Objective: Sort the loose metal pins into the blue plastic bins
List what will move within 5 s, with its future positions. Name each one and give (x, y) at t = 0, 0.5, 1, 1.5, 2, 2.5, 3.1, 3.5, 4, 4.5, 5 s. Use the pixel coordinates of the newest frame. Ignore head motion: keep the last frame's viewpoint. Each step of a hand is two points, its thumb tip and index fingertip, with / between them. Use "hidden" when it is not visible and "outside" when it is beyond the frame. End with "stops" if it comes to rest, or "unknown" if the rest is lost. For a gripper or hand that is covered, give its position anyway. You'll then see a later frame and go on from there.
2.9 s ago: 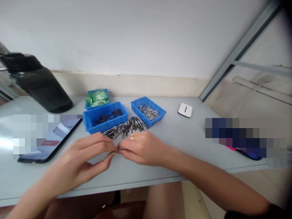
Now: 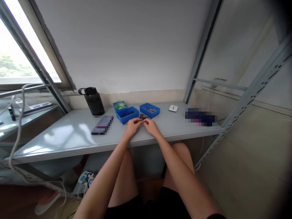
small metal pin: (142, 121) (143, 122) (144, 121) (142, 120) (142, 121) (139, 121) (138, 118) (134, 116) (140, 119) stops
left hand: (143, 122)/(143, 122) (144, 122)/(143, 121) (144, 122)/(143, 122) (141, 120)/(141, 120) (142, 120)/(142, 120) (140, 119)/(140, 119) (139, 118)/(139, 119) (137, 117)/(136, 116) (140, 119)/(140, 119) stops
right hand: (143, 122)/(142, 123) (144, 120)/(143, 121) (146, 121)/(145, 122) (144, 121)/(143, 124) (144, 121)/(142, 124) (140, 123)/(141, 126) (138, 117)/(139, 120) (132, 114)/(132, 115) (141, 118)/(140, 121) stops

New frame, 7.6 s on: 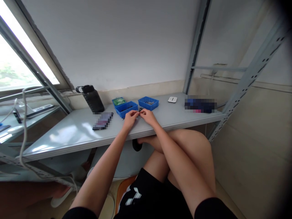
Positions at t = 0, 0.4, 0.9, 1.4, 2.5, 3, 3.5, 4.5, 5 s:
right hand: (139, 114)/(139, 114) (141, 110)/(141, 113) (140, 113)/(139, 114) (141, 112)/(140, 114) (140, 113)/(139, 116) (141, 110)/(140, 111) (142, 111)/(141, 112) (143, 105)/(144, 103) (143, 114)/(141, 113)

